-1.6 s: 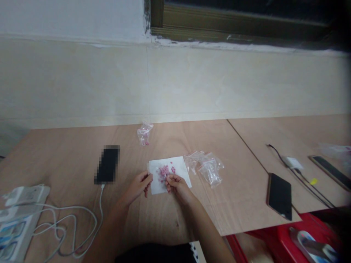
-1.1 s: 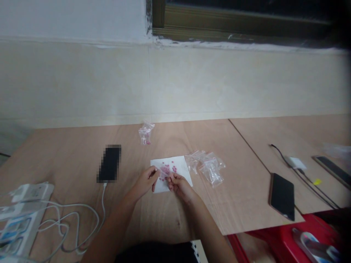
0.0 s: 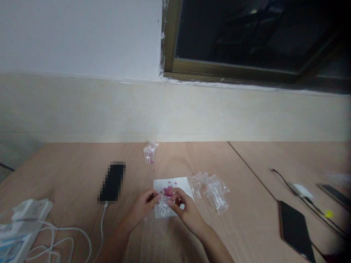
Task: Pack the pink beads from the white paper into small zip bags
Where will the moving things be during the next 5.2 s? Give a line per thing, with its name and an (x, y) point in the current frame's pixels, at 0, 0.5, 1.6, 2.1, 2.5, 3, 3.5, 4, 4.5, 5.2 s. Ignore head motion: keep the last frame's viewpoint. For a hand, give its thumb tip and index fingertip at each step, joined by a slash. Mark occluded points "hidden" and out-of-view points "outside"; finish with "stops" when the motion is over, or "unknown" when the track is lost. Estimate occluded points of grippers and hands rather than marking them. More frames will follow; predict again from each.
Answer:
small clear zip bag: (163, 205) (163, 206) (215, 181) (204, 178) (204, 176) hidden hidden hidden hidden hidden
small clear zip bag: (150, 154) (150, 154) (150, 154) (150, 154) (148, 155) (164, 188) (162, 203) (161, 206) (161, 201) (162, 208)
left hand: (163, 198)/(161, 204) (162, 201)/(161, 206) (148, 171)/(149, 172) (153, 164)/(157, 162) (147, 152)/(147, 152) (160, 191)/(155, 196) (164, 214)/(158, 218) (163, 215)/(159, 222) (155, 208)/(157, 204) (164, 209)/(160, 210)
right hand: (168, 202)/(168, 197) (163, 201)/(165, 205) (216, 173)/(220, 170) (208, 172)/(209, 172) (203, 170)/(203, 170) (158, 185)/(160, 196) (159, 212)/(161, 218) (163, 214)/(162, 222) (164, 209)/(164, 218) (168, 210)/(168, 219)

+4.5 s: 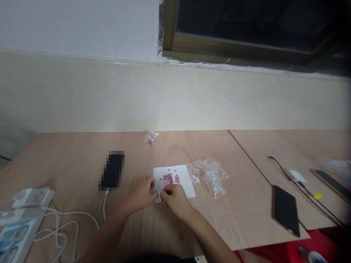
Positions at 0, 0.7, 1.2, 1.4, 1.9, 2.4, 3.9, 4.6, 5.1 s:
small clear zip bag: (160, 187) (161, 194) (161, 188) (161, 188) (160, 184) (159, 185) (164, 178) (166, 187) (162, 196)
left hand: (153, 193)/(156, 190) (163, 194)/(159, 196) (163, 195)/(168, 181) (163, 200)/(163, 179) (156, 192)/(157, 177) (155, 188)/(151, 178) (159, 175)/(154, 178) (159, 182)/(160, 181) (162, 189)/(159, 195)
right hand: (163, 194)/(162, 202) (167, 195)/(166, 203) (170, 186)/(171, 194) (170, 185)/(172, 194) (165, 187)/(166, 191) (169, 186)/(168, 192) (172, 185)/(174, 187) (171, 182)/(172, 186) (163, 187)/(166, 191)

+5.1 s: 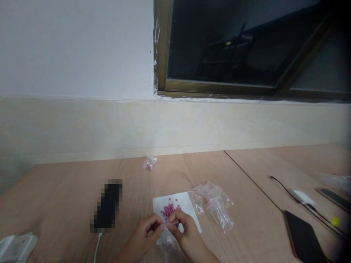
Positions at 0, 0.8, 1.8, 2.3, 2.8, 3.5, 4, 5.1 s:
small clear zip bag: (166, 236) (164, 233) (168, 239) (170, 226) (207, 191) hidden hidden hidden
small clear zip bag: (149, 164) (149, 164) (149, 164) (149, 164) (149, 164) (158, 179) (156, 219) (162, 227)
left hand: (165, 226)/(163, 234) (160, 224)/(156, 232) (164, 233)/(161, 240) (164, 223)/(160, 233) (148, 179)/(147, 174) (151, 188)/(154, 176) (151, 223)/(155, 217) (161, 235)/(165, 222)
right hand: (166, 223)/(170, 229) (169, 223)/(171, 228) (168, 229)/(170, 233) (175, 218)/(176, 224) (214, 185)/(214, 187) (178, 182)/(178, 180) (162, 218)/(171, 225) (166, 235)/(169, 243)

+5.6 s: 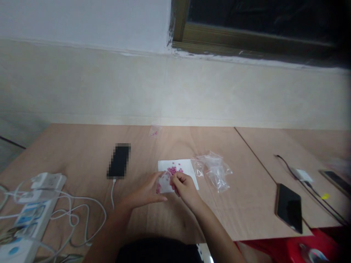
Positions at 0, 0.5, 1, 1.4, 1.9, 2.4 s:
small clear zip bag: (164, 183) (162, 177) (166, 174) (169, 171) (169, 171) (171, 174)
left hand: (165, 198)/(166, 174) (160, 184)/(159, 172) (160, 173)/(157, 169) (162, 168)/(160, 166) (162, 168)/(159, 163) (156, 175)/(154, 170)
right hand: (171, 175)/(174, 186) (169, 178)/(169, 184) (172, 177)/(170, 183) (174, 176)/(173, 181) (175, 176)/(173, 178) (178, 175)/(179, 175)

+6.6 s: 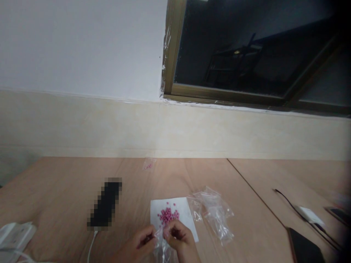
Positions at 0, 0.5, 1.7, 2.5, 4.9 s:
small clear zip bag: (149, 165) (149, 165) (149, 165) (149, 165) (158, 175)
left hand: (160, 238)/(156, 248) (164, 234)/(157, 247) (158, 238)/(154, 246) (159, 237)/(156, 246) (152, 185)/(155, 184)
right hand: (165, 234)/(168, 240) (165, 232)/(166, 237) (159, 236)/(158, 241) (160, 237)/(161, 240) (179, 205)/(177, 213)

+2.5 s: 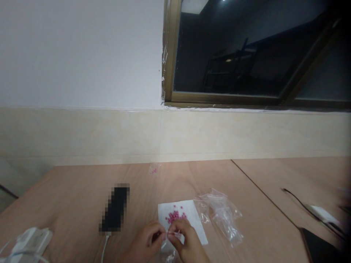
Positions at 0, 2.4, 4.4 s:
small clear zip bag: (155, 169) (164, 177) (161, 253)
left hand: (168, 235)/(166, 245) (158, 189)/(162, 187) (158, 256)/(161, 250)
right hand: (170, 236)/(170, 239) (186, 205)/(184, 214) (166, 260)/outside

